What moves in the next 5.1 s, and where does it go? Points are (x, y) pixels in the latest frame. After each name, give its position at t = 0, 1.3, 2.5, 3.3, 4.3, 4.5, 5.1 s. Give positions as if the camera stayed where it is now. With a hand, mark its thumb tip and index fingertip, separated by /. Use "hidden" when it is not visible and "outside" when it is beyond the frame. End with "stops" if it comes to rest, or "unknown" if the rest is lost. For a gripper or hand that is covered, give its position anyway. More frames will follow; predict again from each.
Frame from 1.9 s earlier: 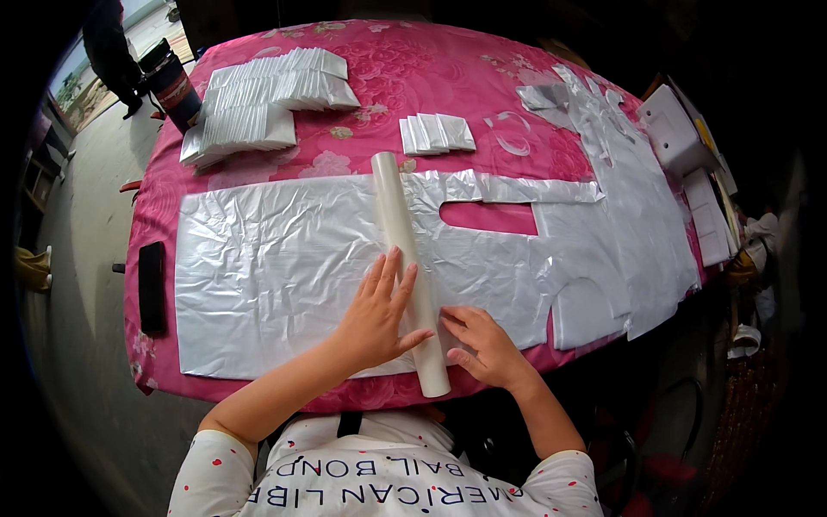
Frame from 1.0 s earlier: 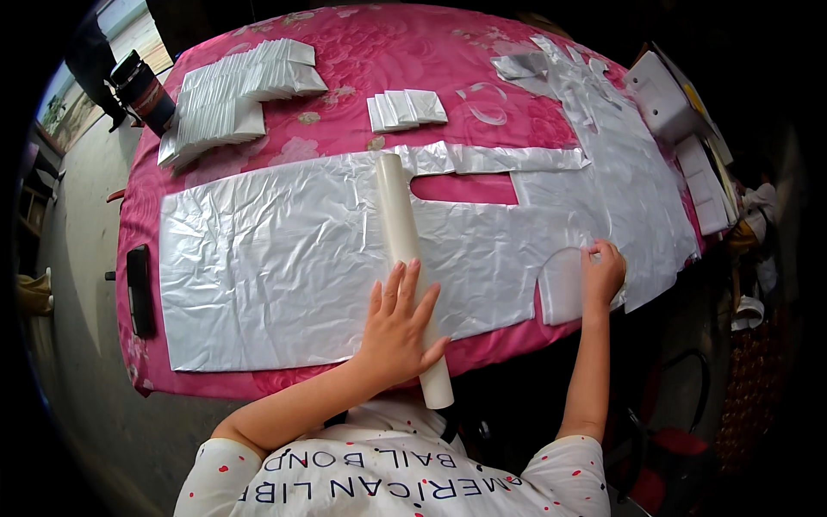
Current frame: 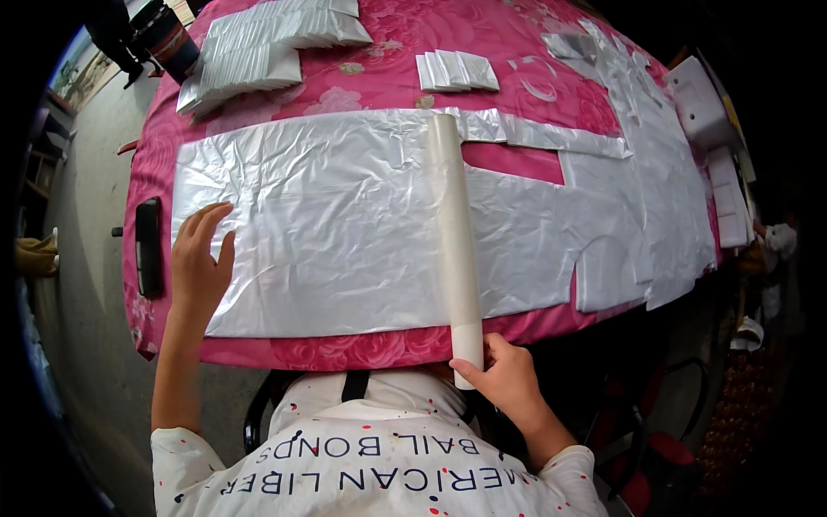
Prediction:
white plastic pipe: (459, 246) (456, 249) (456, 249) (456, 249) (456, 249) (456, 249) (438, 249)
translucent white plastic bag: (368, 230) (370, 213) (351, 219) (363, 216) (351, 213) (333, 220) (325, 227)
left hand: (236, 239)/(235, 212) (434, 252)/(430, 206) (265, 247)/(259, 236) (374, 234)/(371, 200) (279, 189)/(315, 192) (298, 220)/(292, 199) (349, 300)/(349, 242)
right hand: (452, 363)/(479, 350) (600, 118)/(593, 105) (510, 139)/(561, 90) (479, 117)/(499, 85) (303, 250)/(288, 236) (342, 285)/(320, 257) (441, 314)/(430, 261)

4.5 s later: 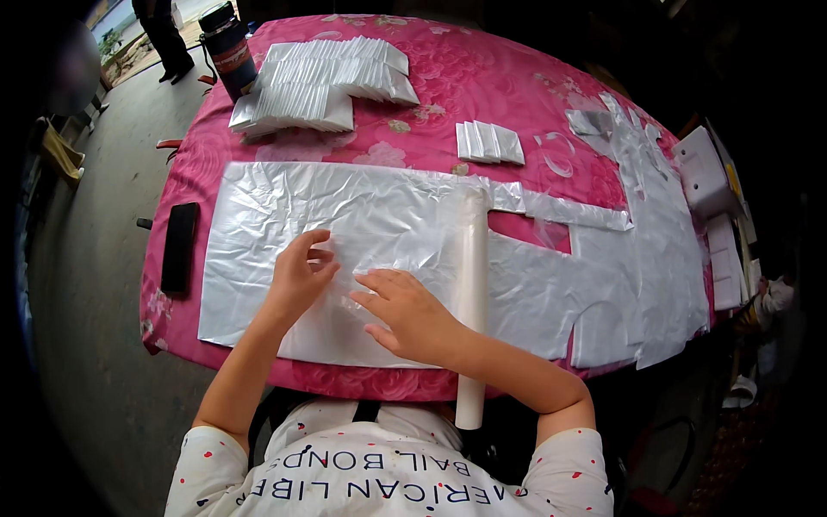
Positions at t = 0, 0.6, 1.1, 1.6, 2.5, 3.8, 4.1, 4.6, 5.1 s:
white plastic pipe: (473, 304) (460, 302) (342, 295) (276, 282) (234, 280) (334, 339) (330, 350) (331, 351) (322, 401)
translucent white plastic bag: (368, 262) (363, 268) (327, 268) (276, 252) (234, 242) (350, 314) (350, 319) (349, 324) (473, 263)
left hand: (339, 258)/(334, 236) (373, 336)/(381, 285) (293, 366)/(293, 320) (245, 390)/(242, 350) (246, 400)/(264, 367) (294, 384)/(321, 407) (296, 406)/(326, 410) (299, 414)/(324, 407) (277, 442)/(294, 435)
right hand: (372, 321)/(358, 294) (455, 358)/(452, 311) (358, 354)/(340, 313) (244, 322)/(221, 284) (217, 246)/(242, 213) (393, 245)/(404, 233) (430, 219)/(425, 219) (393, 254)/(397, 260) (535, 198)/(532, 203)

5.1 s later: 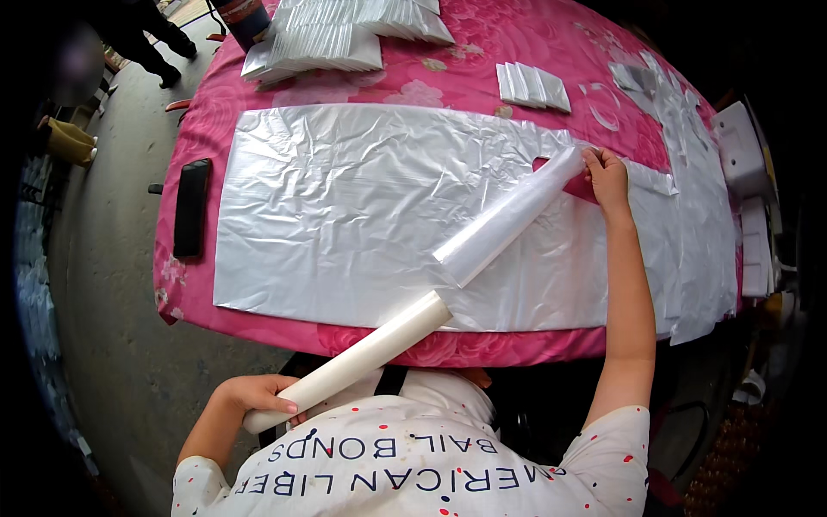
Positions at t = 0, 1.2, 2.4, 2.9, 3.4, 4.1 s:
white plastic pipe: (349, 366) (425, 280) (453, 146) stops
translucent white plastic bag: (513, 215) (431, 221) (430, 242) (427, 247) (428, 256) (436, 217)
left hand: (299, 413)/(318, 403) (429, 384)/(435, 320) (421, 368)/(447, 323) (389, 356)/(408, 343) (393, 310)/(420, 273) (436, 289)/(430, 231)
right hand: (580, 148)/(576, 153) (450, 235)/(447, 193) (446, 167)/(434, 131) (447, 307)/(414, 283) (448, 290)/(435, 268) (446, 242)/(454, 245)

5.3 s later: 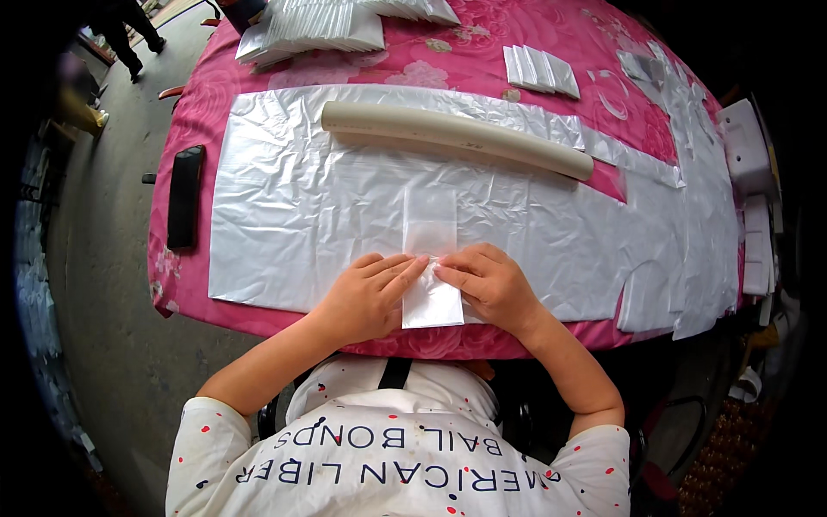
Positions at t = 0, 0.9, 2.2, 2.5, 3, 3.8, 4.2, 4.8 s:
white plastic pipe: (460, 132) (460, 132) (460, 132) (460, 132) (460, 132) (510, 237) (517, 239) (519, 238)
translucent white plastic bag: (432, 256) (444, 221) (425, 265) (591, 59) (576, 83) stops
translucent white plastic bag: (377, 203) (377, 203) (377, 203) (377, 203) (377, 203) (377, 203) (438, 197) (404, 215)
left hand: (393, 295)/(427, 257) (457, 255)/(436, 185) (379, 339)/(388, 286) (404, 343)/(417, 304) (416, 338)/(431, 304) (514, 306)/(527, 244) (527, 303)/(533, 239) (538, 279)/(542, 230)
right hand: (457, 281)/(442, 268) (447, 230)/(458, 248) (452, 259)/(454, 246) (598, 76)/(603, 70) (555, 116)/(559, 95) (608, 261)/(617, 233) (661, 263)/(665, 252) (617, 245)/(621, 235)

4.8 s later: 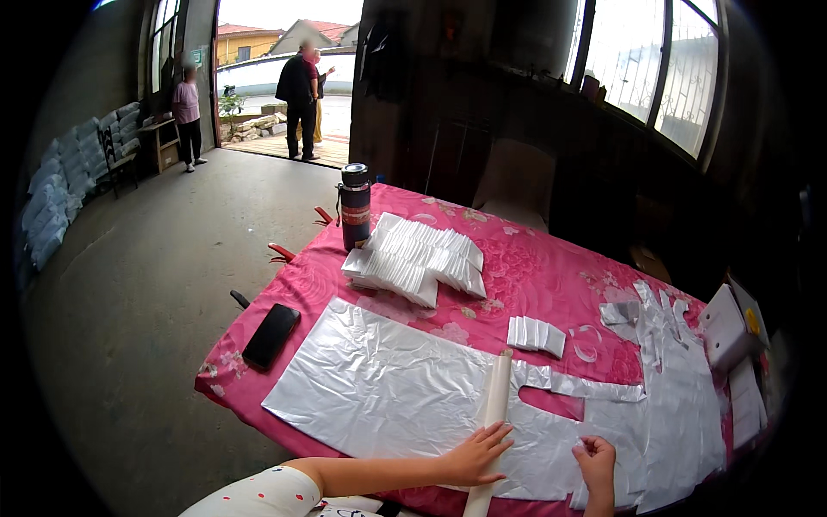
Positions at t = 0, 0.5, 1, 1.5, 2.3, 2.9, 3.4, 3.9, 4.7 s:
translucent white plastic bag: (426, 407) (425, 397) (420, 394) (419, 399) (428, 410) (421, 416) (435, 412) (439, 411) (451, 405)
left hand: (504, 472)/(513, 440) (481, 442)/(478, 446) (482, 457)/(468, 459) (486, 452)/(464, 456) (414, 427)/(409, 430) (322, 385)/(323, 372) (471, 453)/(484, 424) stops
right hand: (574, 451)/(579, 444) (467, 468)/(471, 454) (469, 463)/(481, 453) (515, 451)/(517, 449) outside outside outside (504, 394)/(503, 408) (643, 349)/(634, 334)

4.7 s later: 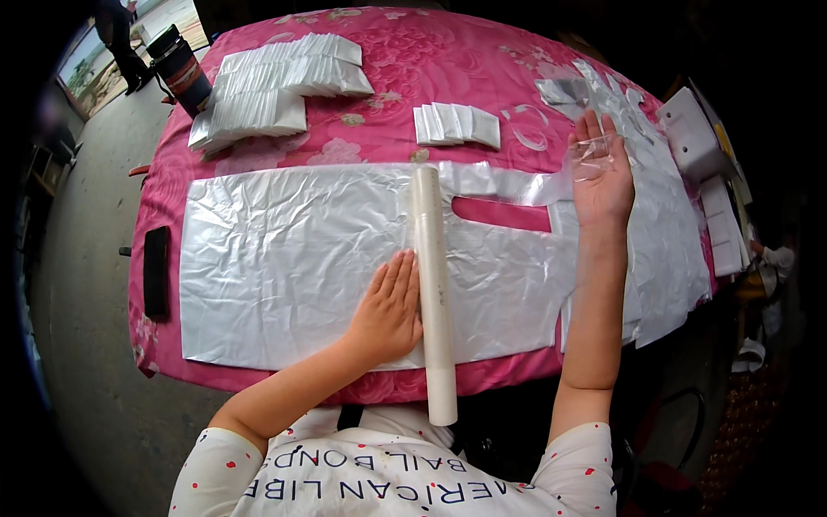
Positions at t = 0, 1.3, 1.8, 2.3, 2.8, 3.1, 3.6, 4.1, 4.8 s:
white plastic pipe: (435, 292) (427, 289) (238, 294) (208, 300) (282, 270) (315, 321) (310, 350) (320, 368) (353, 316)
translucent white plastic bag: (355, 261) (349, 278) (239, 263) (206, 267) (283, 228) (327, 290) (322, 317) (417, 235) (366, 277)
left hand: (417, 311)/(413, 263) (369, 179)/(384, 184) (176, 343)/(190, 325) (242, 398)/(221, 363) (264, 353)/(288, 334) (283, 373)/(309, 381) (279, 408)/(305, 413) (274, 439)/(292, 433) (337, 346)/(341, 305)
right hand: (620, 136)/(602, 114) (438, 314)/(427, 272) (230, 326)/(218, 298) (187, 291)/(195, 234) (243, 274)/(263, 250) (319, 254)/(337, 238) (382, 216)/(376, 224) (461, 171)/(460, 176) (389, 186)/(391, 186)

